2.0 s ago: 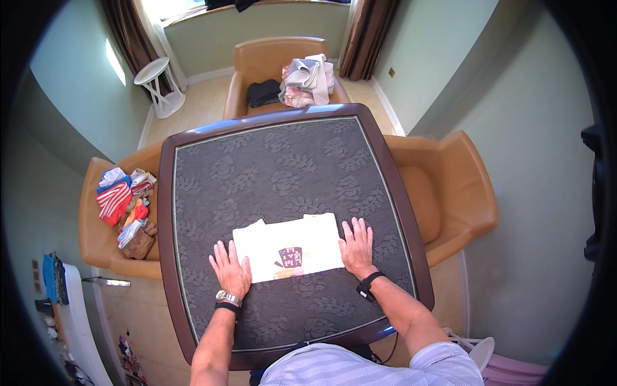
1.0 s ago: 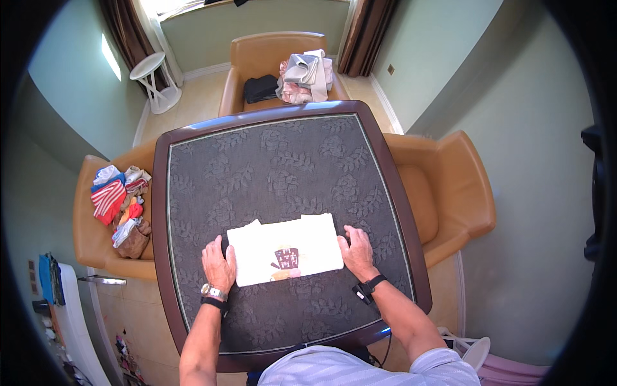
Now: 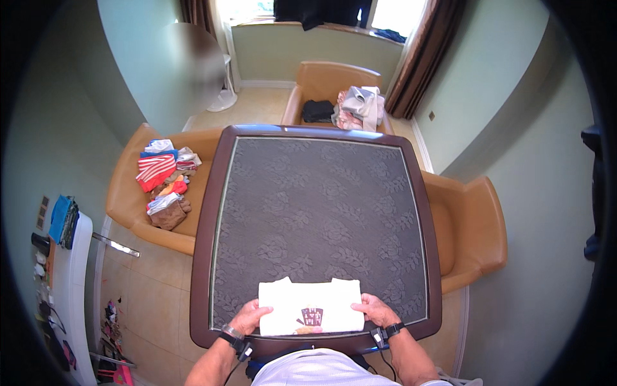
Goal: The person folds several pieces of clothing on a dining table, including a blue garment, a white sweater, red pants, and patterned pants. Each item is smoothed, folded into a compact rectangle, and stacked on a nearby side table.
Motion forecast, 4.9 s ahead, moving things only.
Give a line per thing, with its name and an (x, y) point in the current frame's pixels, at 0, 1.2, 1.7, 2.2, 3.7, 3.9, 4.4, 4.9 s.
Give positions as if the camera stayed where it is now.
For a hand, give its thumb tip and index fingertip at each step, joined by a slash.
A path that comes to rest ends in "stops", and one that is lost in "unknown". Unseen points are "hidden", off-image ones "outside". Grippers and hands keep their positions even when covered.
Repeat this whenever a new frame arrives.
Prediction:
white quilted sweater with a print: (310, 307) (278, 314) (182, 335) (154, 345) (66, 220) (67, 221) (69, 224) (71, 226)
left hand: (273, 308)/(277, 304) (238, 314)/(240, 309) (162, 346)/(167, 342) (153, 371)/(158, 366) (58, 237)/(62, 236) (59, 239)/(63, 238) (62, 244)/(66, 245) (63, 245)/(67, 246)
right hand: (351, 305)/(349, 302) (315, 308)/(315, 303) (189, 319)/(195, 316) (147, 323)/(153, 322) (71, 194)/(77, 196) (72, 196)/(77, 197) (73, 200)/(79, 201) (75, 202)/(81, 204)

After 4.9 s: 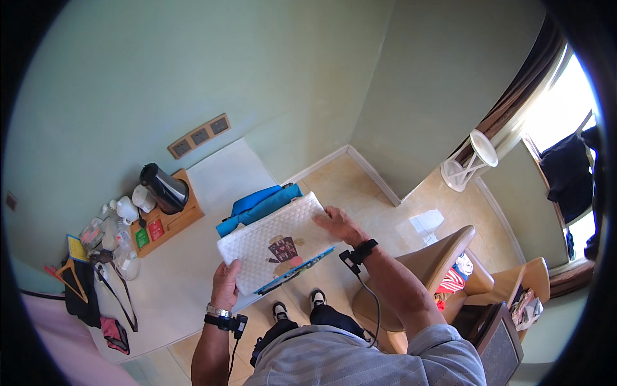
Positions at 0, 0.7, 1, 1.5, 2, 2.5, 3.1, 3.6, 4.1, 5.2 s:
red pants with white stripes: (452, 282) (452, 282) (452, 282) (452, 282) (452, 282) (438, 280) (447, 287) (436, 350) (430, 375) outside
left hand: (238, 261)/(238, 256) (235, 268)/(217, 249) (274, 259)/(267, 238) (263, 252)/(255, 234) (259, 245)/(253, 228) (277, 295)/(272, 279) (337, 319)/(339, 305) (384, 384)/(384, 376) (449, 355)/(440, 357) outside
right hand: (314, 218)/(316, 219) (310, 220)/(316, 195) (276, 253)/(270, 234) (278, 244)/(278, 227) (398, 288)/(402, 285) (420, 278)/(422, 287) (439, 310)/(434, 311) (395, 369)/(387, 370) outside/(408, 384) outside

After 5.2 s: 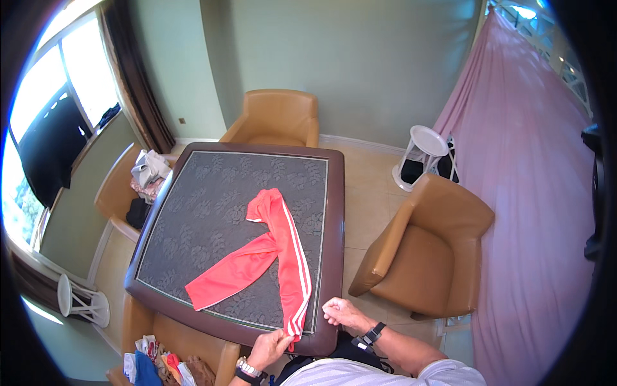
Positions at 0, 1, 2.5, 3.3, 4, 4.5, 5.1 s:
red pants with white stripes: (273, 249) (275, 249) (271, 218) (276, 216) (280, 214) (279, 217) (280, 193)
left hand: (294, 338)/(285, 341) (294, 345)/(293, 346) (288, 363)/(284, 358) (289, 226)/(283, 231) (286, 239)/(285, 242) (284, 238)/(282, 240) (282, 217)/(276, 217)
right hand: (323, 308)/(323, 310) (294, 225)/(298, 227) (302, 172)/(302, 176) (299, 163)/(297, 167) (300, 186)/(295, 189) (302, 194)/(290, 195) (298, 161)/(289, 159)

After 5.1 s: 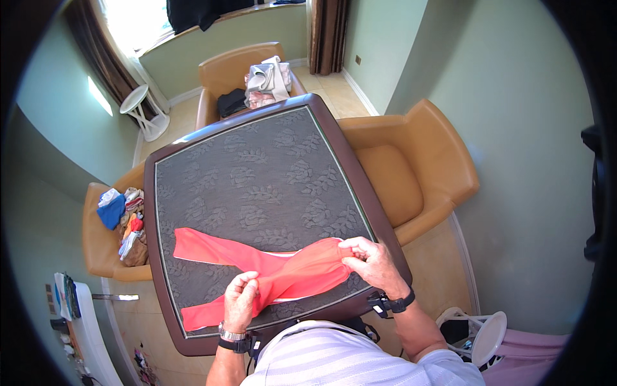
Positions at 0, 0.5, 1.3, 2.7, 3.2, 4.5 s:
red pants with white stripes: (270, 274) (273, 277) (271, 277) (349, 207) (340, 205) (326, 171)
left hand: (257, 282)/(256, 274) (264, 287)/(259, 281) (221, 275)/(218, 272) (295, 260)/(295, 247) (298, 256)/(283, 243) (266, 260)/(263, 256)
right hand: (345, 261)/(342, 247) (353, 246)/(354, 238) (333, 226)/(332, 217) (487, 15)/outside (469, 13)/outside (415, 9)/(407, 8)

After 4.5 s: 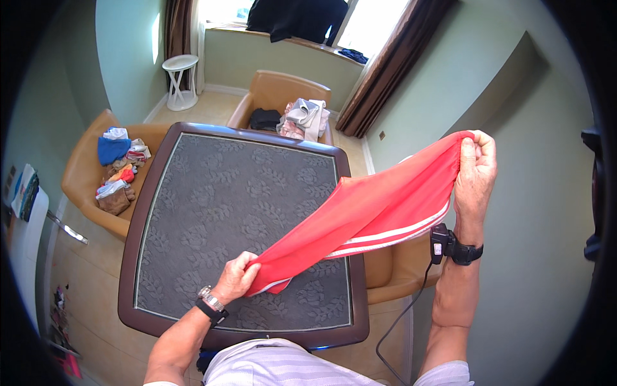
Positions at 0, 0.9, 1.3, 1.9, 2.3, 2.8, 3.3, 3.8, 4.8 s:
red pants with white stripes: (364, 214) (390, 236) (392, 237) (333, 253) (262, 251) (263, 248) (270, 244) (278, 242) (278, 245)
left hand: (260, 268)/(258, 264) (295, 278)/(294, 271) (298, 271)/(297, 264) (210, 285)/(210, 280) (182, 264)/(180, 251) (274, 270)/(275, 258) (294, 235)/(294, 233) (292, 226)/(292, 225) (288, 224)/(289, 224)
right hand: (468, 137)/(464, 134) (495, 165)/(496, 156) (500, 170)/(502, 160) (465, 184)/(465, 179) (353, 229)/(355, 227) (325, 247)/(325, 250) (320, 243)/(322, 239) (309, 244)/(316, 243) (323, 254)/(327, 254)

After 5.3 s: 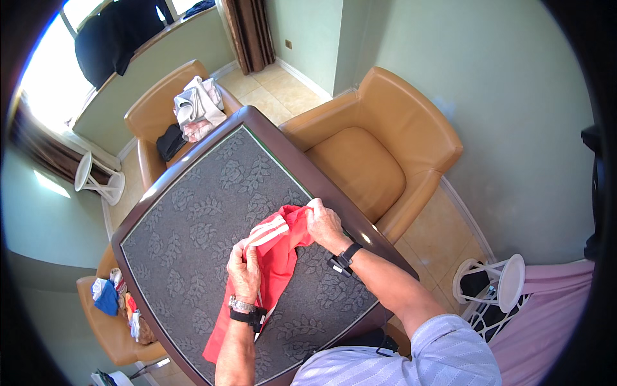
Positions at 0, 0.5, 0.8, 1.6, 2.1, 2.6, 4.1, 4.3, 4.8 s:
left hand: (250, 247)/(251, 244) (265, 251)/(264, 247) (290, 270)/(285, 262) (301, 270)/(294, 254) (300, 271)/(293, 256) (301, 273)/(296, 259) (232, 326)/(220, 318) (230, 325)/(223, 320) (224, 333)/(214, 329)
right hand: (307, 211)/(312, 206) (299, 208)/(307, 207) (311, 206)/(320, 200) (291, 228)/(293, 226) (293, 218)/(301, 211) (299, 201)/(304, 204) (313, 222)/(313, 214) (319, 224)/(319, 215) (294, 224)/(288, 211)

